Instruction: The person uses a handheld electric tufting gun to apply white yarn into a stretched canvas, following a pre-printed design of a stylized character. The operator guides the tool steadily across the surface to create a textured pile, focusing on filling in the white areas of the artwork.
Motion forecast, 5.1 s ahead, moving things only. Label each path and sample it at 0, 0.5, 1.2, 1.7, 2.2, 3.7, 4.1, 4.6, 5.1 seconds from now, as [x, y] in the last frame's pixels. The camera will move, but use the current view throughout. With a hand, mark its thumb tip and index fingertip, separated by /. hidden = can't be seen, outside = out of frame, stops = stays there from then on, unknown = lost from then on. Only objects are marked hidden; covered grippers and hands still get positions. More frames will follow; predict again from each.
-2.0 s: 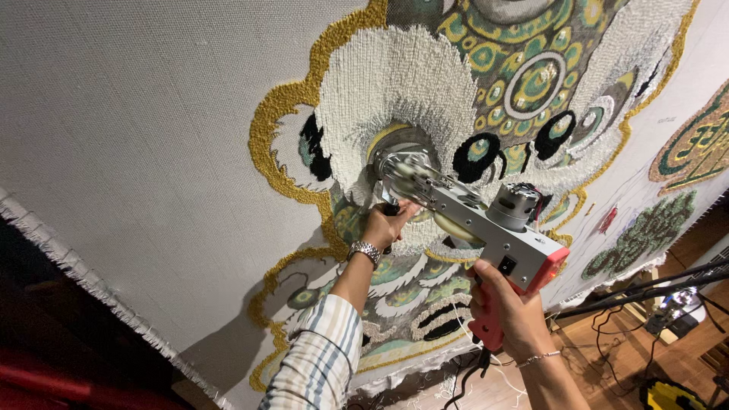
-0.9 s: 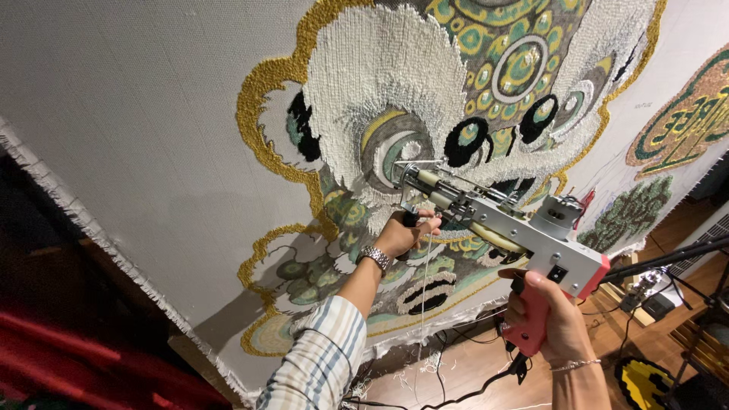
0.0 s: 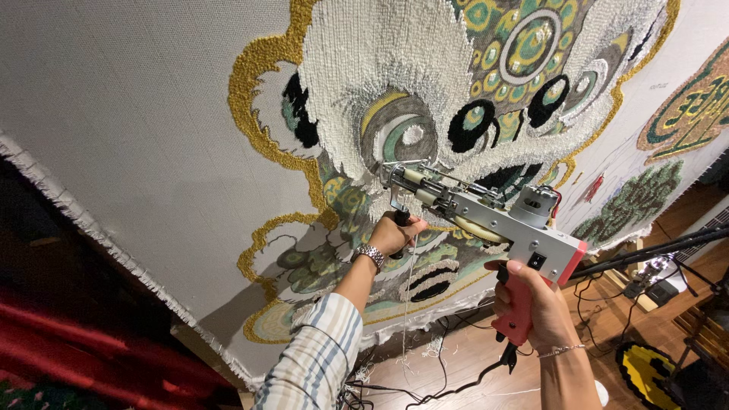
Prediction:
silver and red electric tufting gun: [501, 227] [485, 219] [457, 209] [459, 205] [465, 199] [520, 223] [506, 228] stops
left hand: [424, 224]/[420, 229] [422, 215]/[420, 215] [393, 193]/[389, 200] [395, 183]/[393, 185] [398, 172]/[395, 174] [434, 205]/[435, 203] [429, 223]/[427, 224] stops
right hand: [511, 264]/[491, 267] [491, 259]/[482, 261] [454, 252]/[460, 265] [454, 248]/[458, 264] [460, 243]/[460, 245] [534, 264]/[503, 260] [521, 269]/[495, 268] stops

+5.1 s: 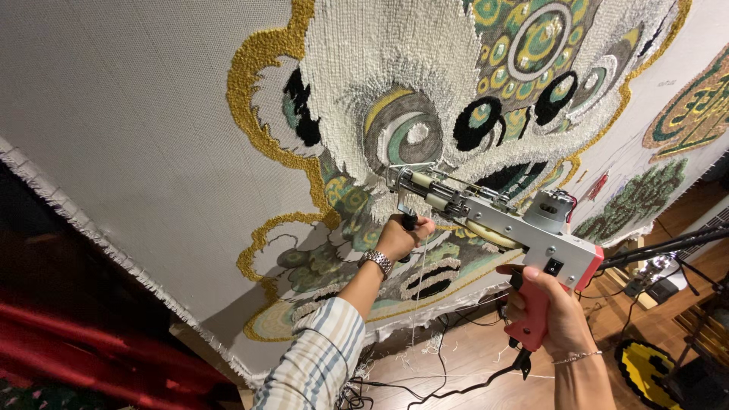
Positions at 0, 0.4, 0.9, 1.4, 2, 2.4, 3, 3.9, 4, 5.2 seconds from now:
silver and red electric tufting gun: [515, 229] [513, 229] [496, 220] [477, 217] [472, 216] [473, 211] [459, 215] [476, 197] [478, 195] [559, 222]
left hand: [432, 227]/[431, 225] [432, 228]/[430, 226] [424, 216]/[420, 216] [413, 208]/[408, 212] [406, 201]/[397, 210] [403, 192]/[394, 206] [398, 192]/[399, 198] [404, 166]/[405, 176] [405, 165]/[406, 173] [466, 195]/[459, 190]
right hand: [530, 271]/[504, 270] [528, 270]/[500, 271] [502, 263]/[491, 267] [479, 257]/[469, 259] [473, 255]/[466, 265] [471, 253]/[471, 263] [455, 261]/[459, 279] [471, 243]/[470, 246] [472, 240]/[470, 246] [573, 278]/[551, 267]

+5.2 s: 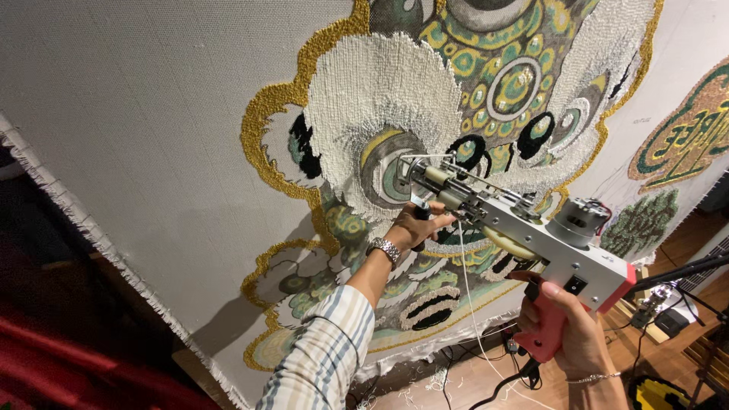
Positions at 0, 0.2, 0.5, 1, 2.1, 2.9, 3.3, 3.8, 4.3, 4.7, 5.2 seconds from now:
silver and red electric tufting gun: [535, 239] [531, 242] [510, 254] [499, 256] [474, 244] [459, 240] [455, 236] [457, 233] [461, 226] [466, 217] [468, 210]
left hand: [453, 219]/[448, 216] [453, 223]/[445, 223] [439, 244]/[431, 240] [438, 252]/[430, 261] [418, 238]/[411, 239] [389, 222]/[380, 241] [389, 220]/[379, 236] [387, 215]/[380, 232] [386, 209]/[376, 226] [386, 204]/[375, 222] [385, 198]/[375, 218]
right hand: [549, 287]/[531, 281] [549, 289]/[516, 282] [526, 296]/[501, 293] [513, 292]/[490, 293] [479, 278]/[474, 279] [459, 276]/[461, 287] [456, 276]/[460, 290] [458, 274]/[465, 295] [461, 266]/[465, 280] [466, 260]/[467, 267] [468, 256]/[467, 259]

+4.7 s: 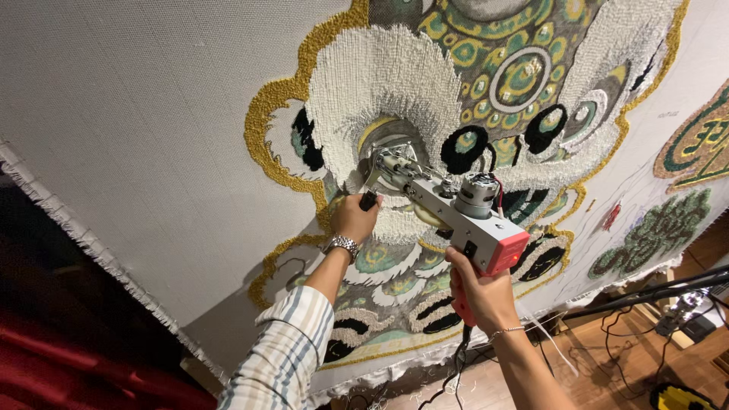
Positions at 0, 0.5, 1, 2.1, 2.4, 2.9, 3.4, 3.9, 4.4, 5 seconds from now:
silver and red electric tufting gun: [457, 212] [459, 205] [459, 208] [523, 220] [528, 228] [502, 251] [493, 247] [483, 245] [455, 240] [448, 237]
left hand: [382, 199]/[372, 216] [381, 192]/[371, 212] [384, 191]/[374, 205] [448, 214]/[441, 214] [445, 221]/[446, 227] [437, 246]/[436, 252] [431, 250]/[426, 256] [425, 244]/[425, 246] [389, 236]/[379, 247] [379, 230]/[375, 243]
right hand: [450, 253]/[453, 261] [452, 249]/[453, 252] [452, 250]/[453, 259] [535, 265]/[508, 265] [544, 274]/[528, 280] [516, 287]/[495, 292] [507, 281]/[488, 289] [492, 279]/[476, 285] [455, 275]/[459, 287] [446, 275]/[449, 283]

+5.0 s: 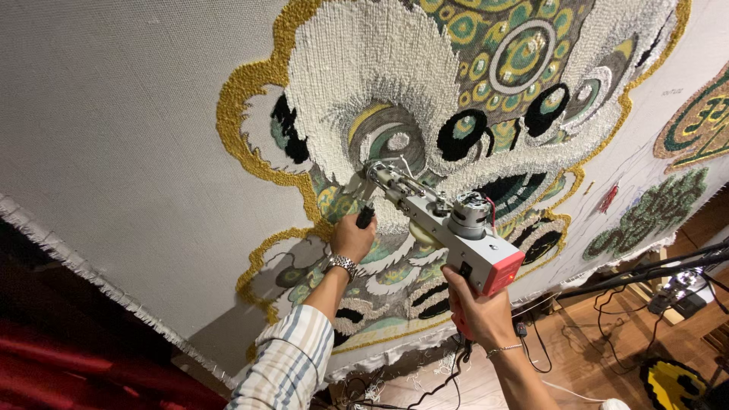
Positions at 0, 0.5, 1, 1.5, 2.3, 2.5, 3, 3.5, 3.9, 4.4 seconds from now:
silver and red electric tufting gun: [449, 229] [452, 228] [456, 225] [456, 220] [459, 209] [461, 205] [461, 205] [459, 202] [480, 212] [543, 227]
left hand: [374, 219]/[370, 233] [376, 215]/[371, 227] [375, 212]/[369, 224] [374, 207]/[368, 222] [373, 194]/[368, 208] [374, 192]/[368, 204] [372, 189]/[369, 207] [371, 186]/[366, 202] [407, 198]/[398, 204] [442, 212]/[444, 219]
right hand: [447, 273]/[450, 281] [448, 272]/[452, 285] [448, 270]/[455, 281] [451, 262]/[452, 271] [454, 252]/[456, 264] [457, 249]/[458, 262] [457, 249]/[454, 260] [455, 246]/[454, 258] [477, 259]/[478, 265] [563, 280]/[520, 266]

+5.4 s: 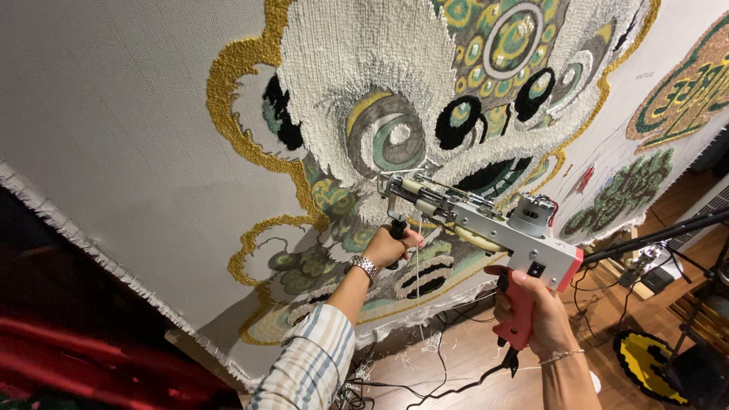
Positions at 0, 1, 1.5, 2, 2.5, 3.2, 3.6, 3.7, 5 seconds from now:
silver and red electric tufting gun: [501, 235] [498, 230] [504, 232] [500, 228] [505, 232] [496, 226] [477, 217] [461, 216] [447, 214]
left hand: [418, 237]/[420, 242] [419, 237]/[417, 241] [423, 235]/[423, 239] [423, 233]/[419, 236] [425, 239]/[420, 241] [419, 231]/[416, 234] [406, 221]/[395, 227] [391, 217]/[376, 233] [365, 205]/[360, 216]
right hand: [520, 275]/[489, 270] [517, 267]/[487, 266] [523, 271]/[491, 269] [519, 265]/[487, 266] [526, 273]/[495, 270] [516, 263]/[486, 264] [486, 259]/[474, 258] [466, 262]/[469, 265] [447, 259]/[449, 262]

